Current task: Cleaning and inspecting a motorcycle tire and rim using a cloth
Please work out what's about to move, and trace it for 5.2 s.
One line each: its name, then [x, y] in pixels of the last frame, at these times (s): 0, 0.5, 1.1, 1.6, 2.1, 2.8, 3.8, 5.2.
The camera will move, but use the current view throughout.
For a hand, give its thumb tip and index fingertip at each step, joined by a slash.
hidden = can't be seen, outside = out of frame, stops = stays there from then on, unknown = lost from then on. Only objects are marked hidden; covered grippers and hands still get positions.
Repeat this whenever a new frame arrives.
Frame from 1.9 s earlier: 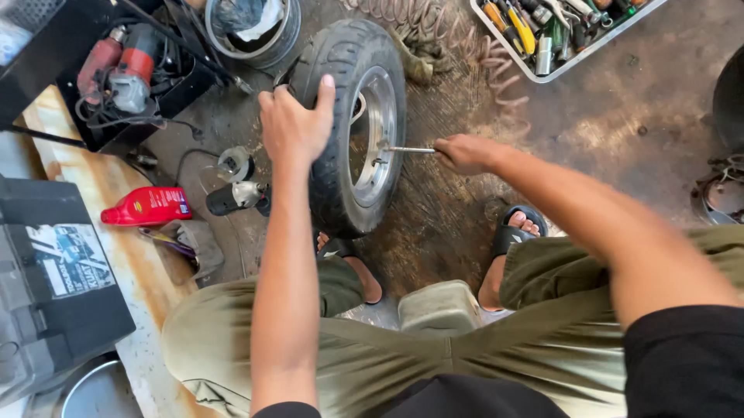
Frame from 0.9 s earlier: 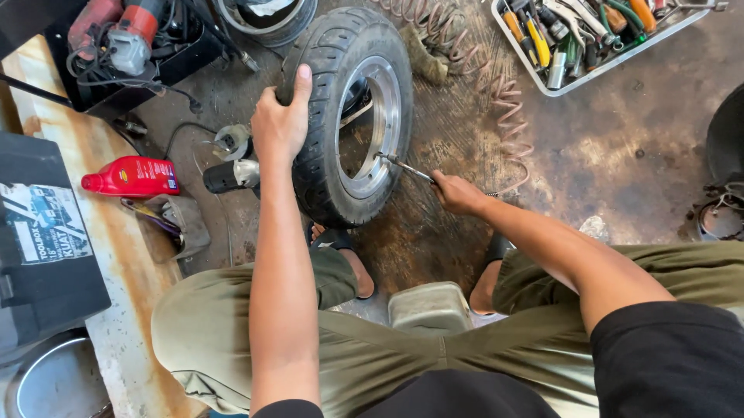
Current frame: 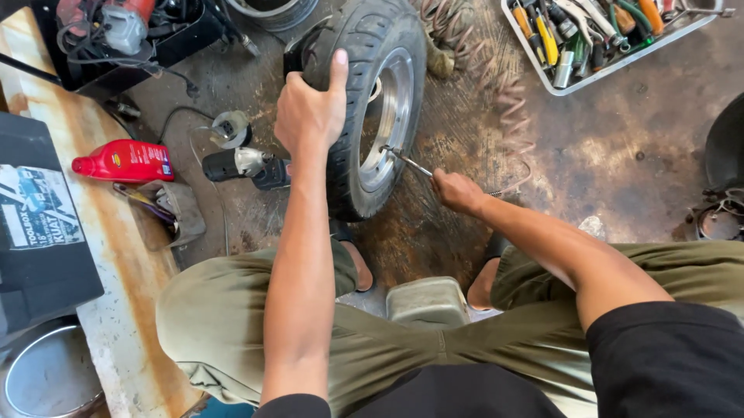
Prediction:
left hand: [341, 56]/[316, 89] [317, 54]/[305, 97] [310, 59]/[305, 109] [299, 58]/[311, 111] stops

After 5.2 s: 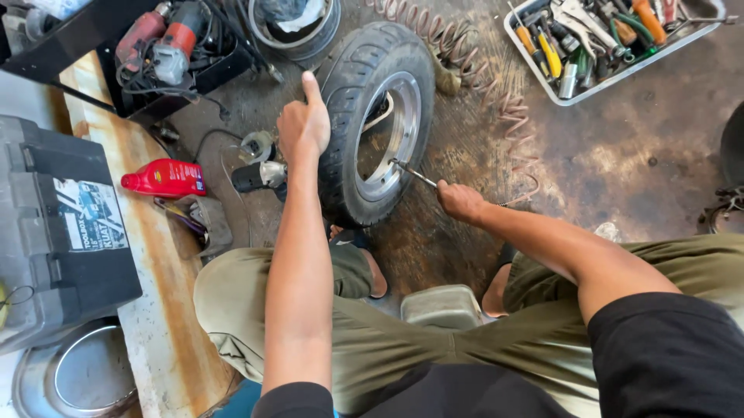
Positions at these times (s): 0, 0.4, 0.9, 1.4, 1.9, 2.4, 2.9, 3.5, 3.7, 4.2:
small black tire on silver rim: [374, 124] [366, 126] [373, 121] [374, 123] [372, 122] [372, 124] [375, 123] [424, 123] [415, 123] [384, 119]
metal air inflator on coiled hose: [436, 185] [440, 172] [444, 171] [448, 170] [448, 171] [464, 192] [472, 203] [476, 205] [483, 206] [483, 206]
left hand: [307, 76]/[316, 120] [285, 93]/[304, 131] [290, 85]/[309, 127] [290, 85]/[310, 125] [296, 85]/[315, 122] [315, 85]/[309, 116] [350, 90]/[318, 104] [403, 59]/[361, 58] [418, 53]/[381, 50] [400, 53]/[373, 34]
right hand: [441, 193]/[448, 195] [447, 181]/[452, 180] [449, 180]/[456, 179] [448, 176]/[456, 175] [447, 176]/[455, 174] [462, 199]/[461, 190] [468, 208]/[468, 210] [470, 204]/[467, 200] [449, 243]/[458, 245] [358, 192]/[366, 174]

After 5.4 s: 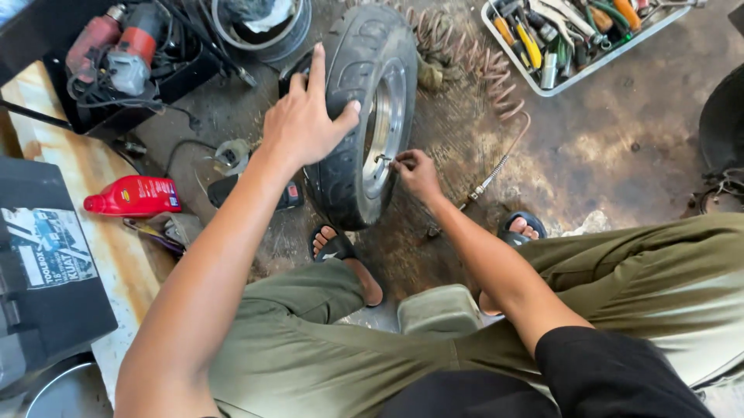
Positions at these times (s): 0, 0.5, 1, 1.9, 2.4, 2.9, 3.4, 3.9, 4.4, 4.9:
small black tire on silver rim: [363, 118] [367, 125] [364, 136] [366, 136] [362, 136] stops
left hand: [352, 105]/[314, 46] [356, 137]/[315, 68] [357, 189]/[317, 88] [359, 185]/[327, 87] [363, 179]/[321, 80] [368, 175]/[326, 76] [366, 175]/[325, 75] [363, 174]/[323, 75] stops
right hand: [395, 166]/[398, 159] [394, 168]/[396, 164] [392, 171]/[392, 170] [390, 168]/[392, 181] [389, 170]/[389, 176] [387, 167]/[387, 171] [391, 169]/[389, 175] [391, 161]/[391, 183] [389, 168]/[389, 175] [389, 165]/[392, 184]

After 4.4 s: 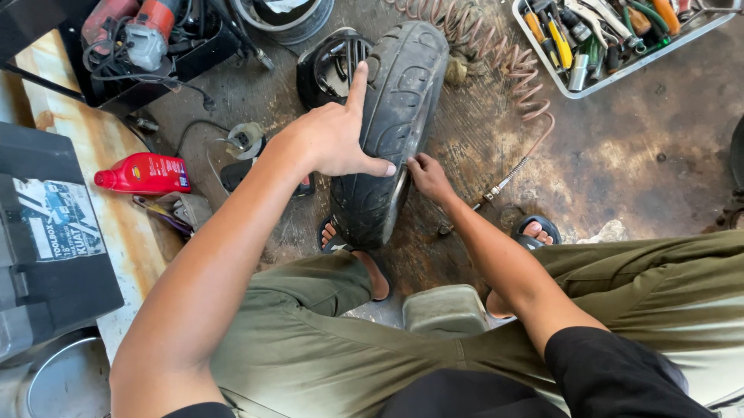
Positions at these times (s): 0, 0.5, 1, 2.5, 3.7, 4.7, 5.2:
small black tire on silver rim: [388, 134] [388, 132] [389, 129] [390, 105] [425, 109] [414, 108] [419, 106]
olive green cloth rag: [457, 70] [457, 70] [457, 70] [505, 70] [519, 130] [469, 113] [445, 104]
left hand: [388, 171]/[353, 62] [385, 171]/[349, 59] [382, 171]/[343, 57] [377, 101]/[331, 34] [425, 77]/outside [414, 70]/[382, 9] [422, 71]/[388, 10]
right hand: [410, 160]/[409, 168] [409, 157]/[411, 177] [408, 157]/[412, 168] [541, 41]/[526, 31] [496, 130]/[524, 132] [436, 121]/[429, 129] [409, 91]/[395, 105]

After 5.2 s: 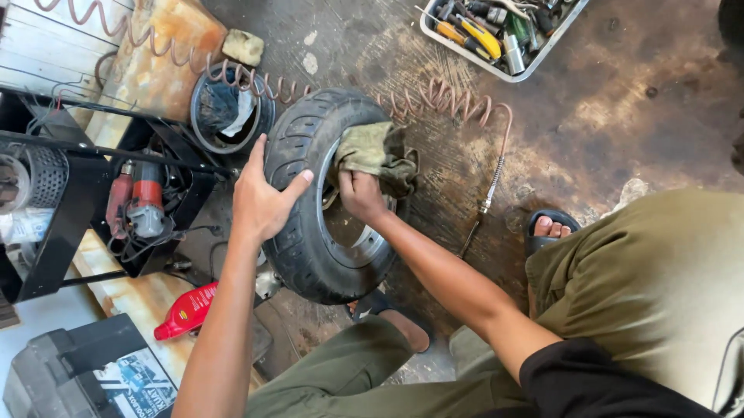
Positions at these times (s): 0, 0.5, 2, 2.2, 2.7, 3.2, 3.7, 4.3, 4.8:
olive green cloth rag: [378, 157] [388, 151] [406, 158] [427, 158] [414, 163] [414, 158] [418, 160] [398, 149] [377, 183]
left hand: [308, 173]/[263, 134] [305, 178]/[261, 138] [274, 171]/[239, 143] [274, 170]/[240, 142] [281, 167]/[244, 140] [290, 175]/[248, 138] [295, 177]/[251, 137] [290, 180]/[248, 137] [283, 185]/[241, 149]
right hand: [337, 165]/[336, 179] [352, 171]/[358, 186] [414, 148]/[418, 163] [449, 127]/[440, 134] [389, 187]/[387, 183] [368, 154]/[372, 153] [358, 150]/[367, 149] [347, 145]/[348, 140] [316, 189]/[307, 185]

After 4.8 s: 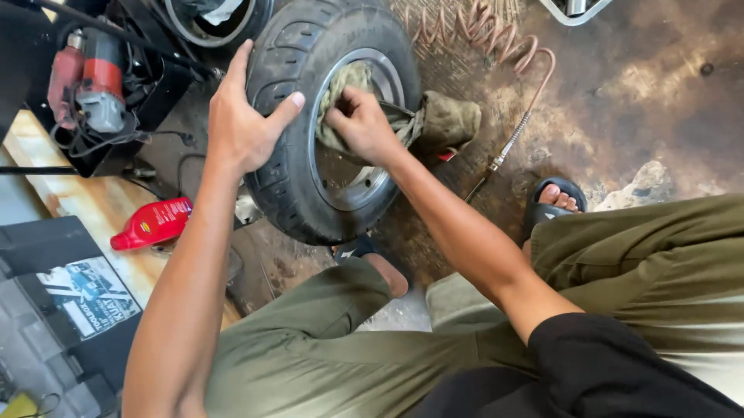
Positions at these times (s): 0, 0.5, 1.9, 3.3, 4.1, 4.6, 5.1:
small black tire on silver rim: [335, 120] [326, 136] [339, 133] [342, 129] [348, 109] [343, 110] [346, 115]
olive green cloth rag: [401, 118] [394, 152] [414, 143] [440, 122] [447, 117] [435, 126] [436, 127]
left hand: [294, 102]/[245, 45] [299, 112]/[248, 51] [309, 124]/[256, 62] [314, 115]/[259, 56] [314, 120]/[254, 39] [325, 102]/[261, 25] [332, 105]/[267, 25]
right hand: [329, 115]/[319, 108] [342, 199]/[337, 190] [379, 189]/[377, 184] [447, 137]/[452, 124] [412, 151]/[403, 131] [396, 167]/[396, 151] [386, 177]/[392, 153]

